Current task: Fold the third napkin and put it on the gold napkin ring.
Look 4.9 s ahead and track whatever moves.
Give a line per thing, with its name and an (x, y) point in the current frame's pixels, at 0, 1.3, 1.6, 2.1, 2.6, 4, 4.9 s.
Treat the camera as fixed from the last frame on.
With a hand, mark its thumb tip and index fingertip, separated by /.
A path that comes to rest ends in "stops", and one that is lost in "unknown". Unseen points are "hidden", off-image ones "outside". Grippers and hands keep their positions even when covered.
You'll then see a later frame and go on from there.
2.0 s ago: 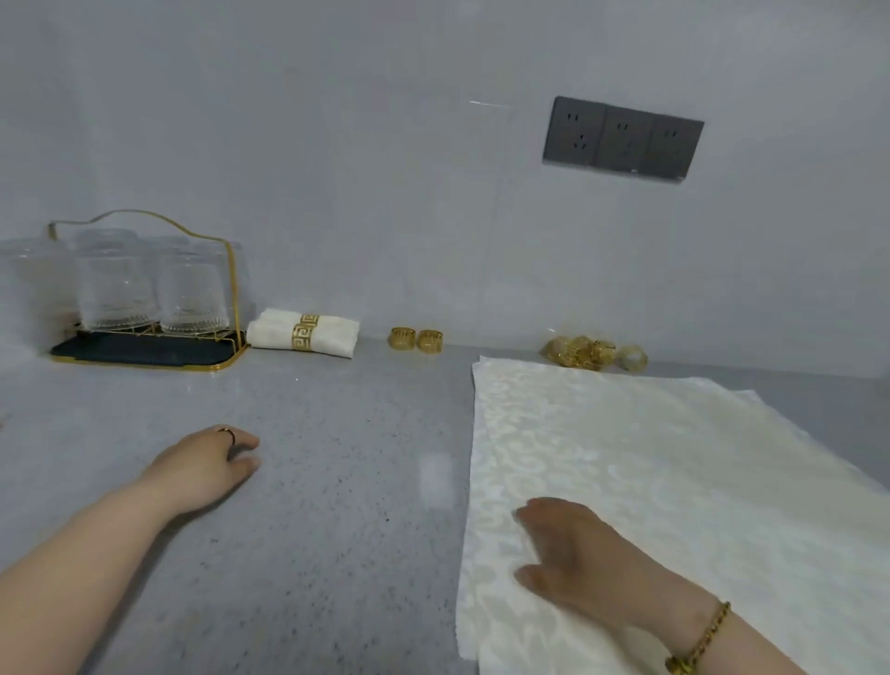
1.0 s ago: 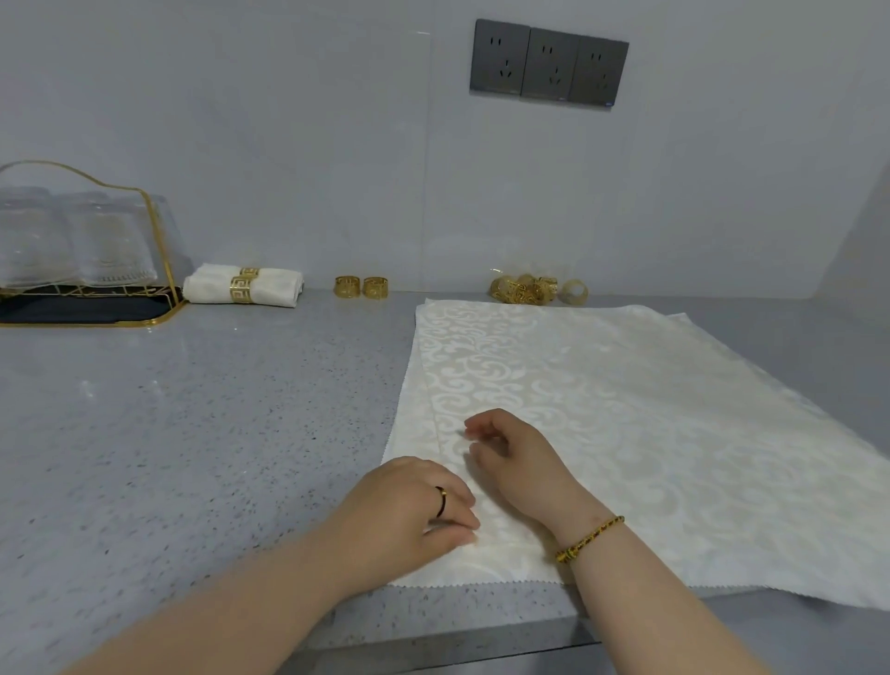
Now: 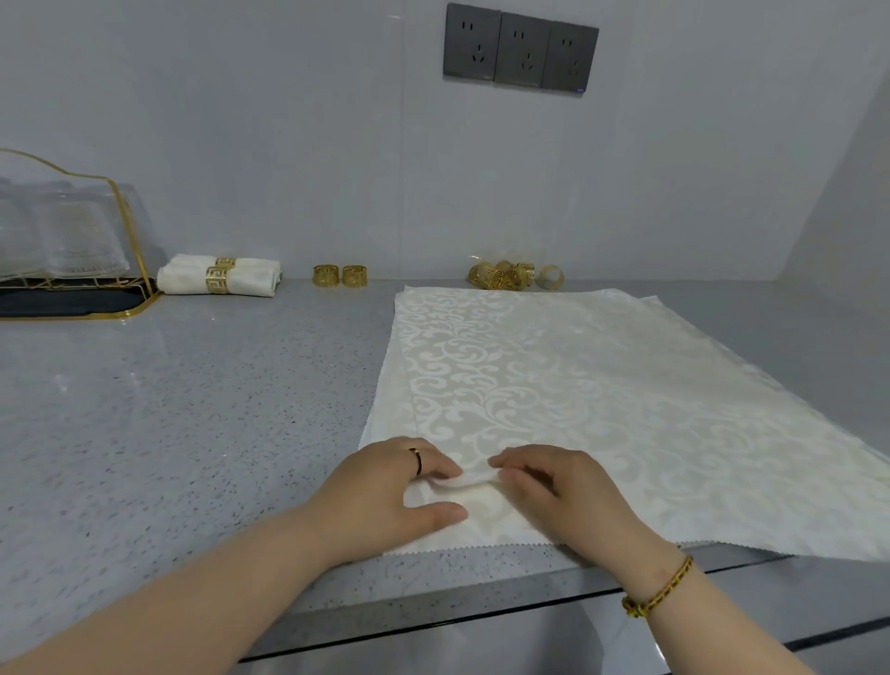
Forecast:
cream patterned napkin: (591, 397) (368, 446) (350, 433) (372, 410) (368, 408) (335, 404) (369, 404)
left hand: (487, 528)/(480, 452) (119, 422)/(91, 474) (103, 424)/(77, 459) (180, 370)/(185, 379) (168, 396)/(159, 411) (284, 414)/(334, 380) (260, 463)/(251, 405)
right hand: (492, 466)/(478, 461) (559, 405)/(560, 413) (505, 379)/(504, 387) (524, 349)/(516, 358) (514, 348)/(506, 353) (479, 300)/(479, 293) (503, 459)/(551, 421)

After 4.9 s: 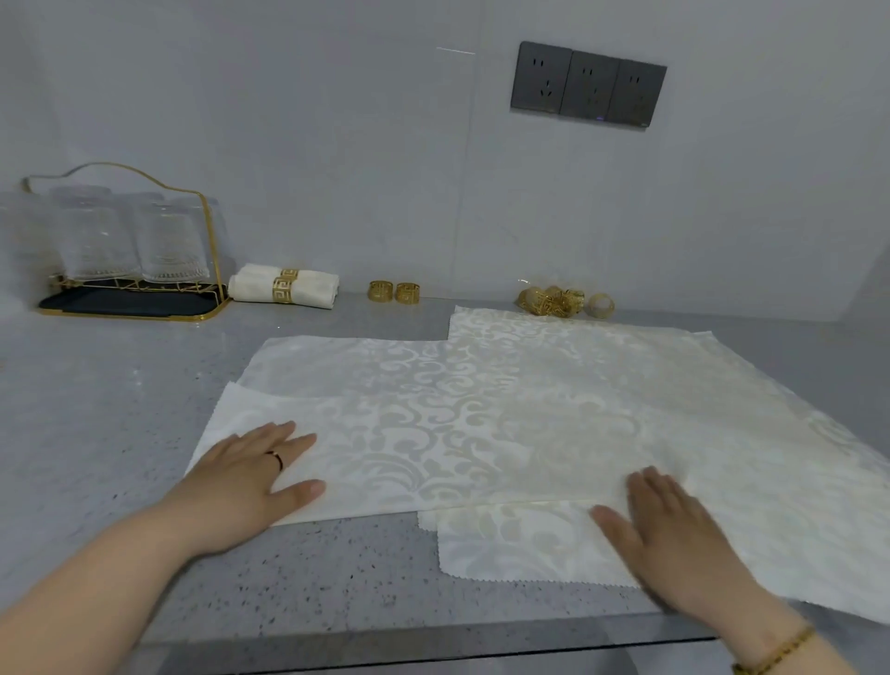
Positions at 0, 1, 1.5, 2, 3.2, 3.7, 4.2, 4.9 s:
cream patterned napkin: (438, 425) (403, 424) (412, 427) (395, 438) (435, 437) (426, 447) (427, 447) (433, 451)
left hand: (338, 475)/(325, 417) (319, 379)/(315, 394) (361, 388)/(361, 366) (366, 391)/(365, 366) (364, 468)/(389, 425) (275, 474)/(248, 475) (207, 523)/(219, 511) (384, 379)/(377, 346)
right hand: (580, 494)/(617, 456) (476, 394)/(480, 399) (471, 386)/(473, 387) (464, 342)/(461, 328) (500, 471)/(500, 481) (532, 461)/(513, 459) (647, 453)/(611, 428) (651, 461)/(627, 465)

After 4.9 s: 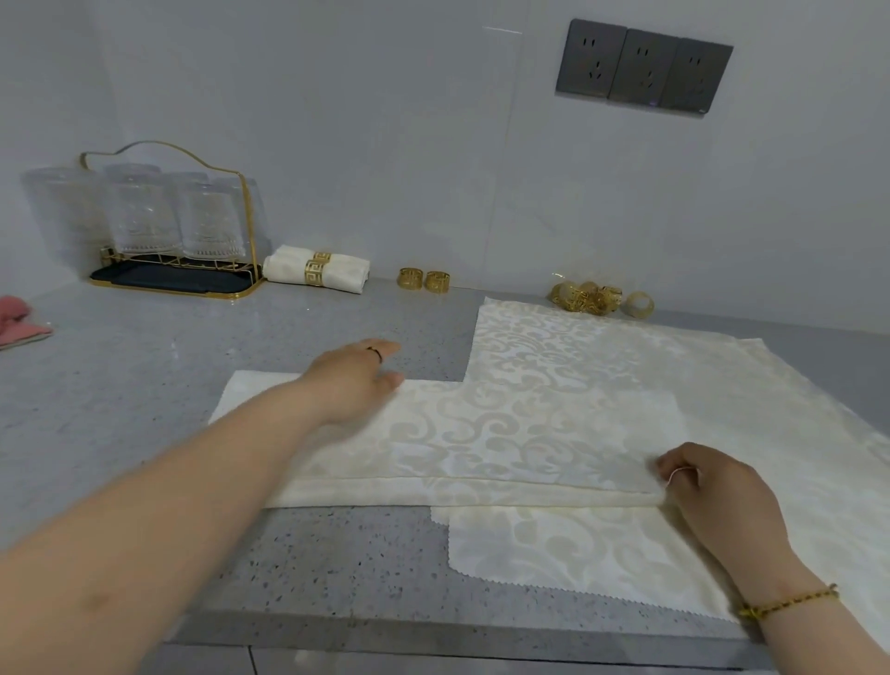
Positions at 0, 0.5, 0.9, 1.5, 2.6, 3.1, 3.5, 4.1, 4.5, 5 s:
cream patterned napkin: (452, 443) (445, 443) (432, 455) (438, 466) (447, 444) (457, 448) (457, 445) (434, 444) (373, 445) (489, 439)
left hand: (406, 366)/(401, 332) (437, 411)/(427, 381) (422, 417)/(422, 385) (397, 533)/(392, 421) (369, 514)/(385, 434) (338, 411)/(327, 374) (271, 403)/(261, 389) (197, 442)/(195, 458) (276, 306)/(265, 314) (525, 387)/(525, 342)
right hand: (684, 473)/(657, 475) (638, 412)/(606, 409) (424, 404)/(439, 387) (549, 415)/(569, 414) (453, 495)/(434, 489) (451, 498)/(433, 492) (452, 492)/(435, 495) (425, 495)/(413, 493) (381, 376)/(374, 366) (514, 341)/(523, 355)

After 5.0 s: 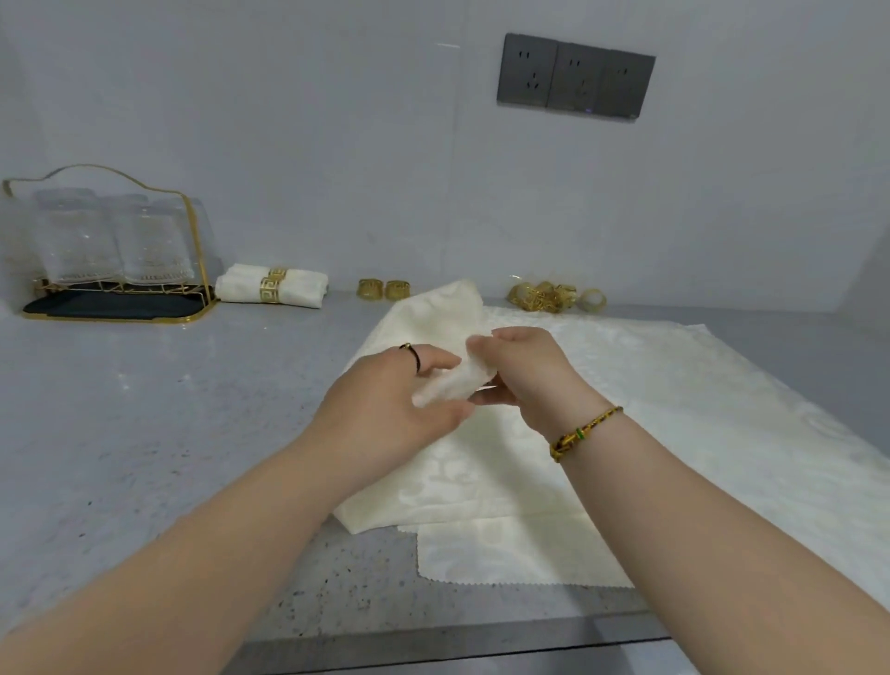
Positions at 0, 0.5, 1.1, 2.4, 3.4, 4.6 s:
cream patterned napkin: (445, 445) (502, 450) (503, 452) (497, 450) (449, 427) (386, 420)
left hand: (475, 392)/(474, 348) (431, 487)/(446, 418) (448, 496)/(448, 422) (460, 519)/(464, 521) (449, 556)/(473, 553) (343, 444)/(324, 439)
right hand: (466, 347)/(474, 360) (576, 422)/(588, 433) (588, 407)/(597, 388) (527, 411)/(521, 387) (552, 429)/(551, 437) (460, 437)/(475, 458)

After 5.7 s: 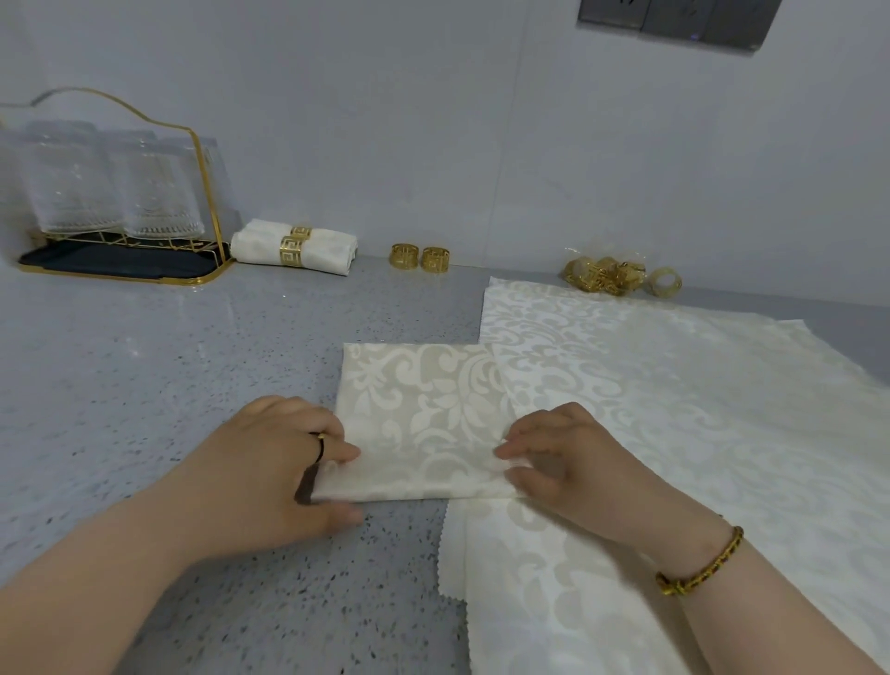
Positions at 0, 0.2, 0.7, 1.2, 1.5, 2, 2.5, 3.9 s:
cream patterned napkin: (420, 425) (422, 424) (425, 408) (426, 398) (424, 400) (424, 416) (417, 423) (428, 391)
left hand: (385, 521)/(399, 452) (341, 511)/(365, 480) (349, 420)/(296, 461) (350, 412)/(331, 377) (348, 393)/(335, 389) (354, 370)/(368, 371) (334, 450)/(364, 416) (395, 419)/(409, 362)
right hand: (490, 461)/(476, 436) (502, 489)/(481, 424) (502, 419)/(561, 448) (514, 449)/(513, 416) (512, 422)/(496, 402) (511, 406)/(499, 403) (487, 463)/(483, 430) (478, 420)/(467, 384)

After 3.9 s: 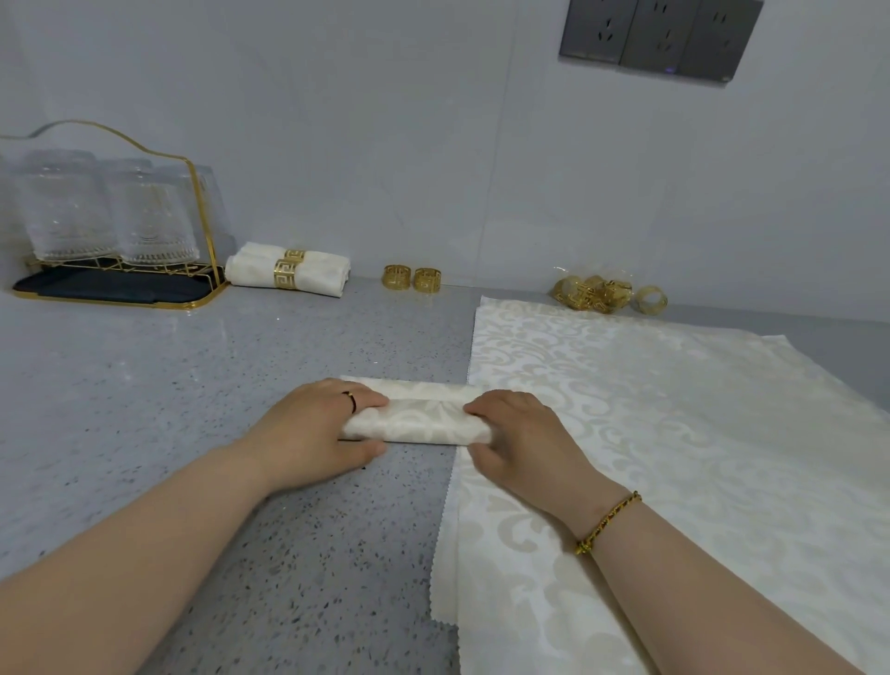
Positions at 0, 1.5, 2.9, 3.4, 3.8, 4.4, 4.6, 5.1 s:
cream patterned napkin: (420, 413) (406, 448) (322, 404) (309, 388) (315, 389) (323, 390) (342, 408) (358, 416)
gold napkin ring: (427, 280) (427, 280) (427, 280) (427, 280) (424, 283) (453, 391) stops
left hand: (387, 444)/(401, 384) (428, 461)/(448, 404) (395, 392)/(383, 382) (390, 368)/(385, 383) unknown
right hand: (470, 442)/(458, 405) (481, 478)/(464, 469) (487, 354)/(482, 364) (436, 288)/(437, 273) (433, 279)/(431, 292) (447, 391)/(452, 377) (449, 392)/(468, 365) (445, 390)/(464, 357)

